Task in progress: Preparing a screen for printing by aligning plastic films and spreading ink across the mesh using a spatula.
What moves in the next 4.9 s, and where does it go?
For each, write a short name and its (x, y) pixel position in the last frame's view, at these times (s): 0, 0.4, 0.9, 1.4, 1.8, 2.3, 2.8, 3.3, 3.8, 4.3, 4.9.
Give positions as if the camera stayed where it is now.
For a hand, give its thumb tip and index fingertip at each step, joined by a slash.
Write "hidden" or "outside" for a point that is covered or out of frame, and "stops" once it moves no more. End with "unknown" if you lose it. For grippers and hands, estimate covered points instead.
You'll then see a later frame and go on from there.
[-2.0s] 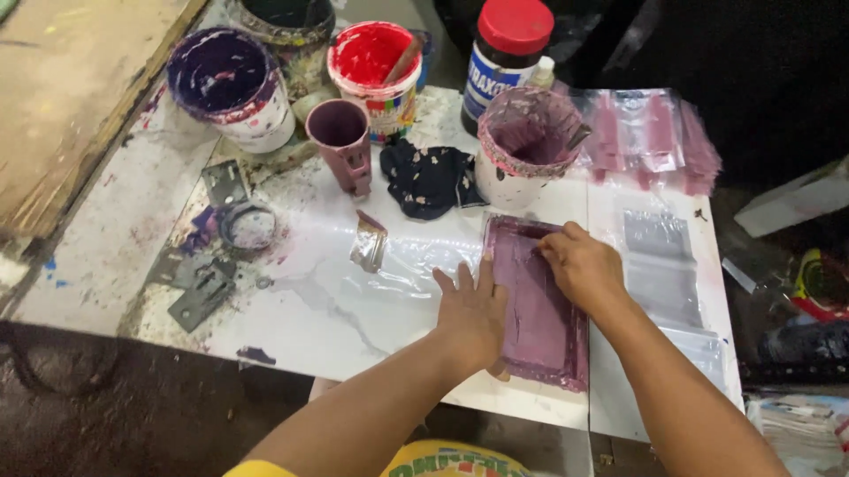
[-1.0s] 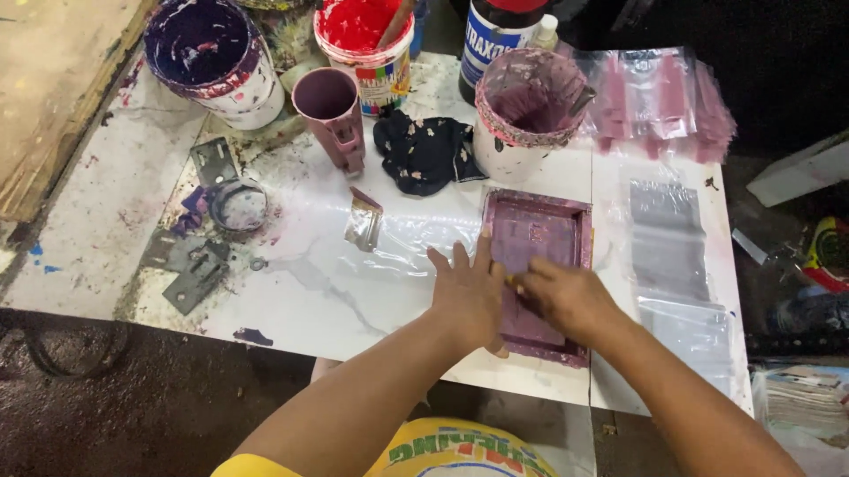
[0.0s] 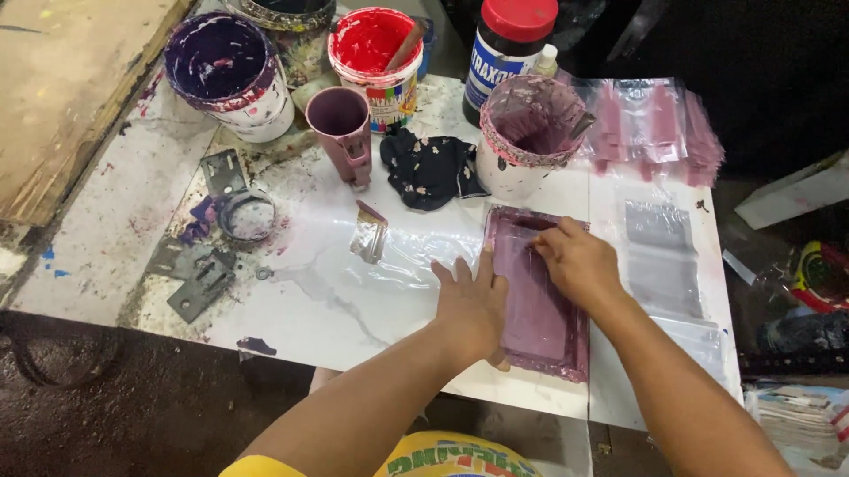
small wooden squeegee: (537, 242) (540, 239) (534, 242) (535, 236) (528, 347) (537, 245) (537, 238) (534, 259) (535, 290) (535, 240) (538, 227)
right hand: (537, 244)/(540, 242) (538, 246)/(540, 242) (536, 246)/(539, 243) (538, 238)/(541, 240) (535, 344)/(532, 344) (536, 252)/(539, 248) (539, 241)/(539, 239) (533, 262)/(535, 261) (543, 296)/(545, 294) (535, 246)/(538, 244) (541, 233)/(542, 231)

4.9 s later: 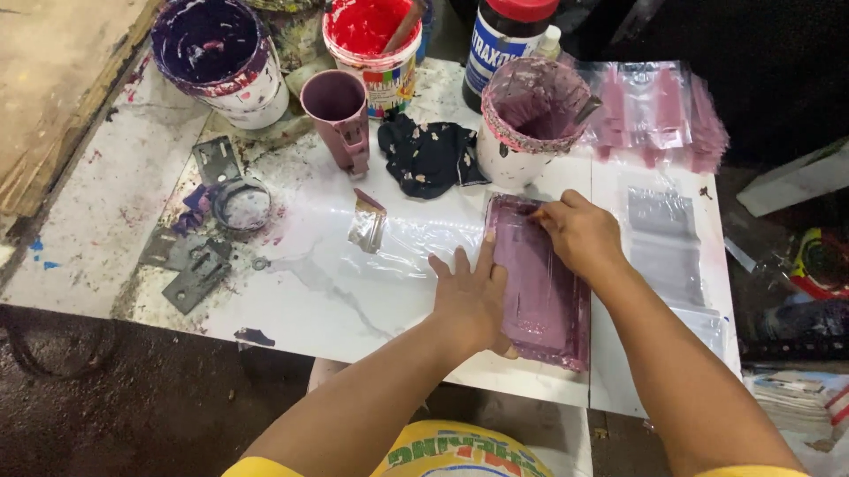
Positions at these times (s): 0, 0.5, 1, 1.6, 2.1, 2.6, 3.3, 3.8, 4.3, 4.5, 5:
small wooden squeegee: (540, 216) (538, 293) (542, 260) (541, 237) (541, 215) (535, 285) (549, 219) (542, 242) (532, 224) (533, 228) (531, 235)
right hand: (543, 222)/(543, 219) (537, 288)/(541, 293) (542, 264)/(547, 261) (543, 239)/(545, 236) (544, 221)/(542, 218) (536, 284)/(542, 287) (549, 228)/(549, 224) (540, 242)/(543, 239) (537, 231)/(532, 225) (535, 236)/(532, 232) (532, 240)/(532, 238)

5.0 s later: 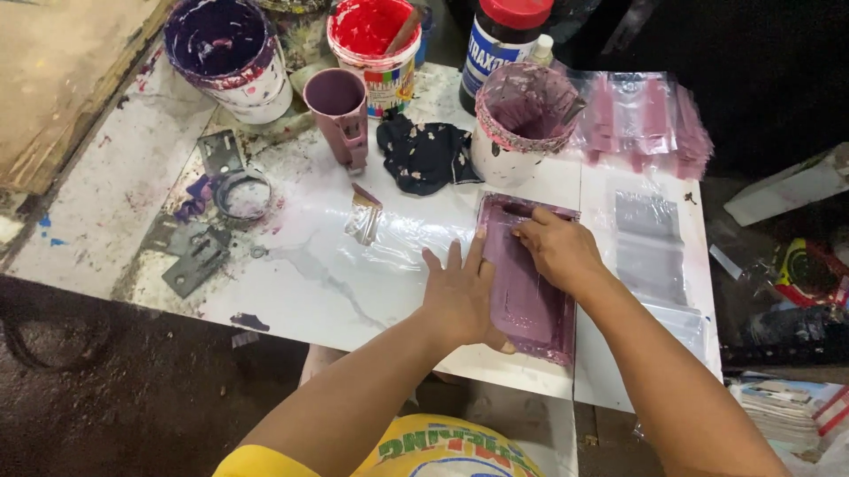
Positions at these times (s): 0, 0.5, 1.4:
small wooden squeegee: (521, 231) (515, 323) (537, 242)
left hand: (510, 348)/(487, 264) (511, 348)/(486, 266) (491, 343)/(485, 264)
right hand: (522, 236)/(522, 234) (525, 325)/(524, 326) (540, 244)/(540, 243)

